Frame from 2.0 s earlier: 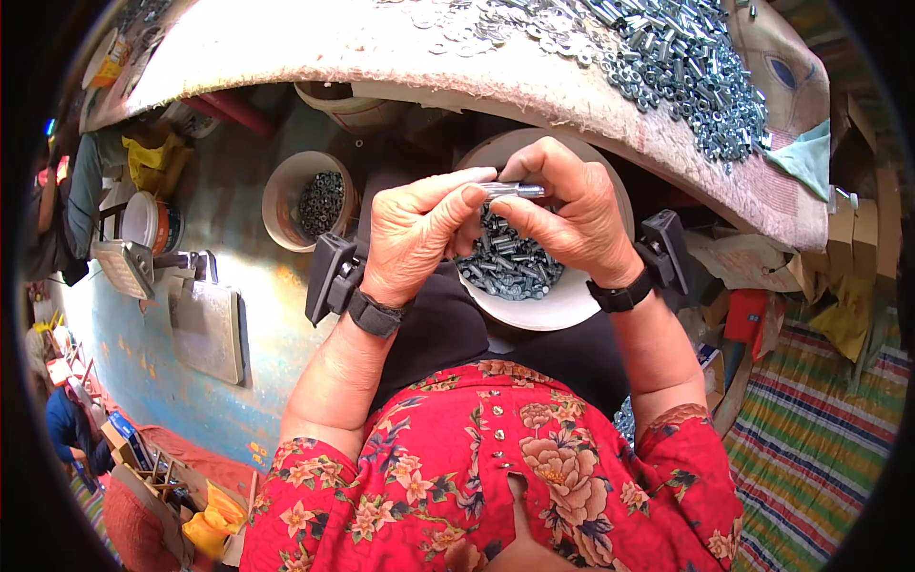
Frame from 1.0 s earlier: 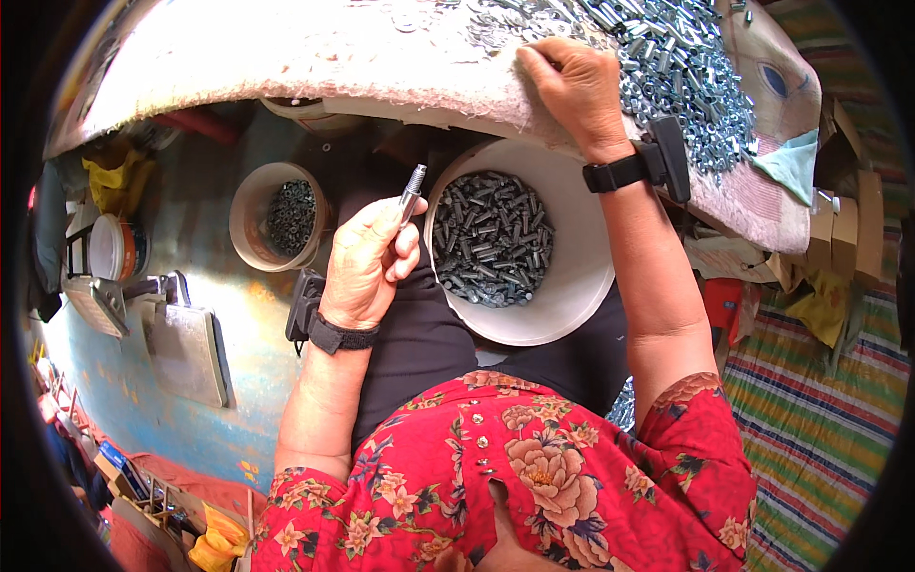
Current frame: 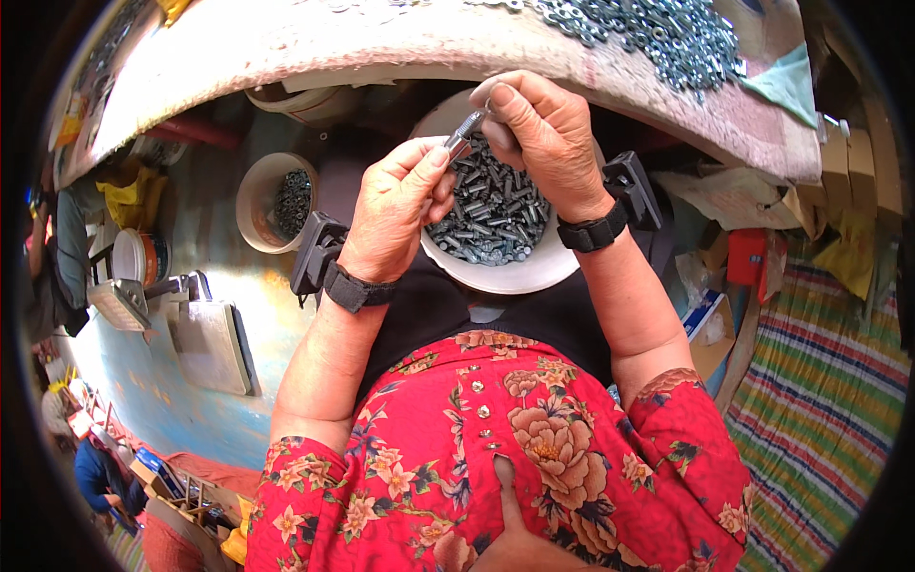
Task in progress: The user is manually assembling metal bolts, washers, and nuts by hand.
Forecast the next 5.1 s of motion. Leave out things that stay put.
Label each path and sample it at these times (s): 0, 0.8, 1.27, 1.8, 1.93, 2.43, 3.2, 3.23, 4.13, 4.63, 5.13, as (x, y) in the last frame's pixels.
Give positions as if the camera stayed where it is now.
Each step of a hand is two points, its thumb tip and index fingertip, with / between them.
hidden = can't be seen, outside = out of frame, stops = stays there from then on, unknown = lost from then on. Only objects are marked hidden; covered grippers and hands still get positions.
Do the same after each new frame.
metal bolt with sleeve: (459, 139) (516, 155) (492, 140) (517, 141) (520, 149) (573, 215) (533, 146) (535, 149) hidden hidden hidden
flat metal washer: (485, 106) (522, 151) (493, 141) (519, 140) (525, 148) (583, 214) (541, 138) (542, 143) hidden hidden hidden
metal hex nut: hidden hidden hidden (540, 131) (546, 141) (604, 207) (549, 132) (550, 139) hidden hidden hidden
metal bolt: hidden hidden hidden hidden hidden hidden hidden hidden hidden (341, 63) (386, 166)
left hand: (440, 151)/(464, 150) (509, 161)/(525, 157) (485, 146)/(503, 150) (506, 149)/(521, 153) (514, 156)/(526, 155) (556, 206)/(572, 236) (509, 137)/(534, 165) (515, 141)/(538, 171) outside (339, 70)/(349, 68) (382, 175)/(395, 170)
right hand: (495, 92)/(475, 107) (534, 139)/(537, 138) (571, 40)/(599, 46) (550, 145)/(542, 118) (553, 154)/(548, 128) (602, 221)/(606, 201) (598, 174)/(591, 124) (583, 162)/(579, 113) (518, 209)/(523, 203) (582, 33)/(585, 26) outside

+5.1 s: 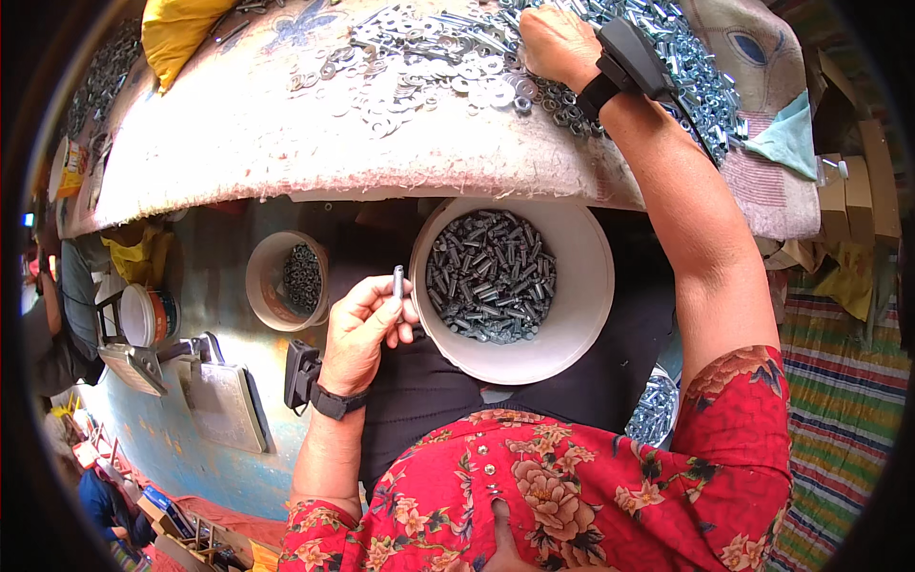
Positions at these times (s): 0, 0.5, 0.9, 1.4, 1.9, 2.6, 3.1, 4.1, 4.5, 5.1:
metal bolt: (397, 285) (410, 286) (425, 278) (449, 282) (436, 270) (403, 291) (407, 279) (502, 275) (503, 259) (501, 259)
metal sleeve tube: hidden hidden (527, 166) (462, 251) (433, 275) (404, 298) (407, 285) (497, 280) (499, 268) (495, 270)
left hand: (395, 296)/(406, 287) (405, 302)/(417, 291) (423, 299)/(434, 283) (445, 305)/(455, 283) (444, 308)/(448, 274) (413, 315)/(418, 289) (407, 297)/(420, 282) (500, 297)/(500, 269) (502, 285)/(506, 261) (491, 283)/(500, 266)
right hand: (529, 42)/(530, 41) (587, 4)/(593, 6) (535, 173)/(525, 155) (467, 259)/(455, 233) (432, 299)/(462, 283) (536, 117)/(546, 116) (456, 112)/(482, 104) (521, 258)/(498, 242) (536, 266)/(532, 256) (584, 186)/(582, 168)

